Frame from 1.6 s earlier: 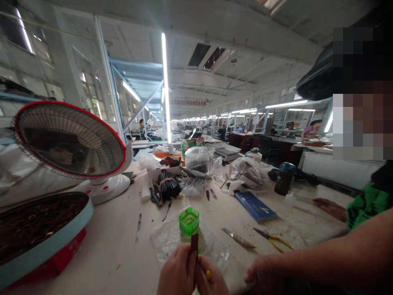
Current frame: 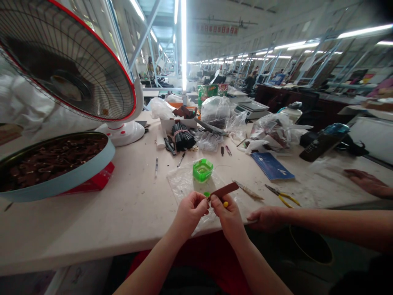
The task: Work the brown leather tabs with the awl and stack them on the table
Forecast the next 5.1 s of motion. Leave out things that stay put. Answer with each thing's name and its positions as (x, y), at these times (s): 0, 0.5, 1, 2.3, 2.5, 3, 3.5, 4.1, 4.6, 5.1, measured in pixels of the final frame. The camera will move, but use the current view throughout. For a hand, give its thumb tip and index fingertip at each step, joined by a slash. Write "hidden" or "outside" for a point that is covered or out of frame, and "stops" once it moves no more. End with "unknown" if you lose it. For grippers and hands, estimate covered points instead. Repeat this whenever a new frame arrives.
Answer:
brown leather tab: (224, 191) (226, 189) (227, 193) (224, 190) (225, 192) (217, 194) (225, 195) (231, 192) (227, 190) (229, 200)
yellow-handled awl: (225, 205) (228, 203) (231, 204) (226, 204) (225, 206) (224, 206) (227, 210) (233, 206) (231, 201) (229, 215)
left hand: (209, 200)/(206, 204) (212, 197)/(208, 205) (211, 204)/(209, 209) (211, 203)/(209, 210) (209, 203)/(208, 211) (211, 211)/(206, 210) (216, 211)/(205, 210) (218, 206)/(210, 202) (212, 204)/(204, 201) (216, 203)/(204, 209)

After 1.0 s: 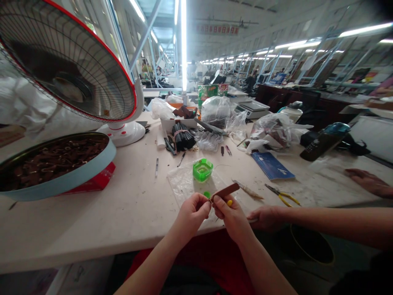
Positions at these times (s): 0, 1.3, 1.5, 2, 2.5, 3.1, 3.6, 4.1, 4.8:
brown leather tab: (225, 192) (223, 189) (224, 191) (215, 193) (223, 194) (229, 191) (225, 189) (227, 199) (224, 196)
yellow-handled awl: (230, 203) (224, 203) (224, 205) (223, 205) (225, 209) (231, 204) (229, 200) (227, 213) (224, 209)
left hand: (210, 203)/(207, 208) (209, 202)/(208, 209) (208, 202)/(207, 210) (209, 209)/(205, 209) (214, 209)/(204, 209) (216, 205)/(208, 201) (211, 202)/(203, 200) (215, 201)/(202, 207) (212, 202)/(210, 205)

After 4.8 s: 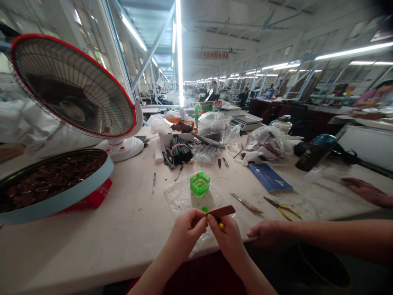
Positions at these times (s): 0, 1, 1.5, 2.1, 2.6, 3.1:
brown leather tab: (221, 212) (198, 200) (198, 197) (192, 198) (199, 201) (204, 204)
yellow-handled awl: (221, 226) (225, 211) (223, 206) (219, 203) (232, 207) (226, 212)
left hand: (209, 219)/(207, 222) (191, 211)/(189, 216) (192, 208)/(191, 213) (188, 210)/(185, 216) (196, 213)/(193, 219) (198, 217)/(195, 223)
right hand: (210, 215)/(209, 222) (229, 197)/(221, 205) (222, 195)/(218, 203) (215, 196)/(213, 203) (237, 194)/(229, 202) (233, 196)/(224, 206)

